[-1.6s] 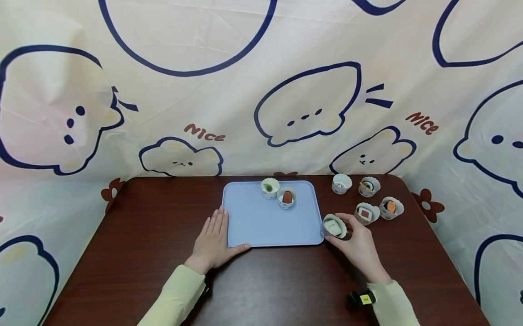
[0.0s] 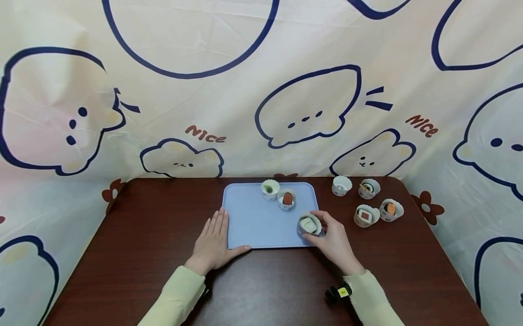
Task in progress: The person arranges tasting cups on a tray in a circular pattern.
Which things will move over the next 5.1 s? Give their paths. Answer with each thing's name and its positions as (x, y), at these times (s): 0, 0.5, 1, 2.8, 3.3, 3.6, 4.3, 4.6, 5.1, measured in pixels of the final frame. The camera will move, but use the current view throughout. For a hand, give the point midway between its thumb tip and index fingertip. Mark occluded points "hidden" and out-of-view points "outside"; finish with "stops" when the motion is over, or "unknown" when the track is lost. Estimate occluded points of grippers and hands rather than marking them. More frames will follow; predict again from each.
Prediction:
paper cup with white sushi piece: (309, 225) (303, 224) (298, 223) (290, 218) stops
right hand: (302, 224) (296, 223) (291, 222) (283, 217) stops

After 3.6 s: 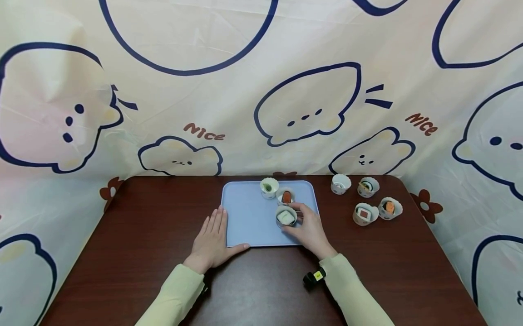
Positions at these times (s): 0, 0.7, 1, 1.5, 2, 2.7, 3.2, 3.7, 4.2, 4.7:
right hand: (280, 217) (280, 217) (280, 217) (282, 217) (281, 217) (286, 215) (296, 212) (305, 209) (314, 208) (325, 208)

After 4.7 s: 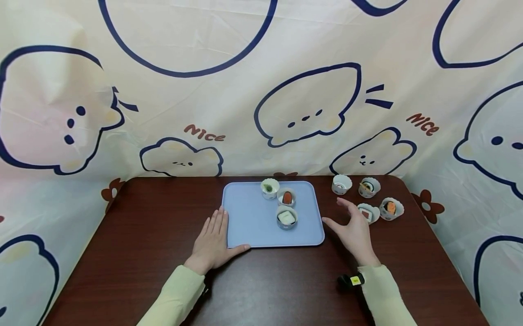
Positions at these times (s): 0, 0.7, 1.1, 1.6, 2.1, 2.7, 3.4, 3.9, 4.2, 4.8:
paper cup with square red-centered sushi: (367, 215) (367, 215) (367, 215) (366, 214) (363, 214) (362, 214) (355, 211) (346, 211) (340, 212) (331, 214)
right hand: (326, 209) (344, 208) (353, 209) (359, 210) (359, 210) (357, 212) (348, 209) (339, 210) (333, 210) (324, 213)

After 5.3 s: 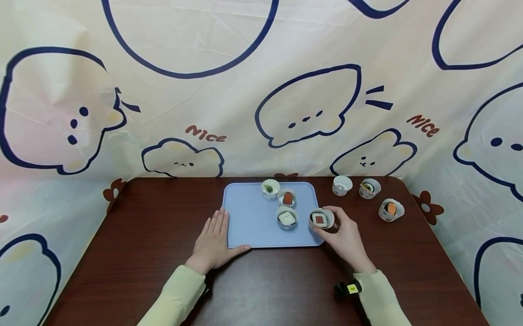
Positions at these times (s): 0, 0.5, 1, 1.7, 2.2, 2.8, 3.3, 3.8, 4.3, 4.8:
paper cup with square red-centered sushi: (321, 219) (312, 223) (304, 226) (292, 232) (277, 236) (266, 231) (271, 229) stops
right hand: (314, 219) (305, 223) (297, 227) (284, 232) (268, 236) (258, 231) (263, 229) (266, 228) (268, 223) (264, 222)

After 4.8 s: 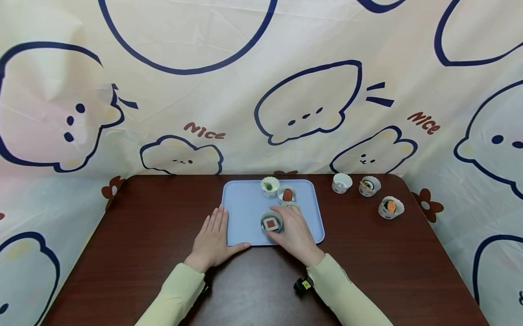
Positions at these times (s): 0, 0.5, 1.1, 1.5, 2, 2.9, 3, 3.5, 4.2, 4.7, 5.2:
right hand: (263, 220) (266, 219) (268, 221) (267, 220) (268, 219) (293, 204) (297, 203) (313, 199) (334, 197) (349, 196) (365, 198)

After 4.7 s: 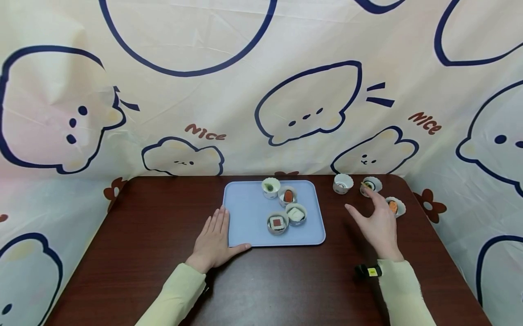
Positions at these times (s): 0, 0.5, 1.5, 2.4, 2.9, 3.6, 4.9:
paper cup with orange salmon sushi: (393, 208) (393, 208) (393, 208) (393, 208) (393, 207) (392, 208) (382, 210)
right hand: (350, 196) (366, 199) (388, 202) (392, 204) (390, 206) (389, 207) (379, 206)

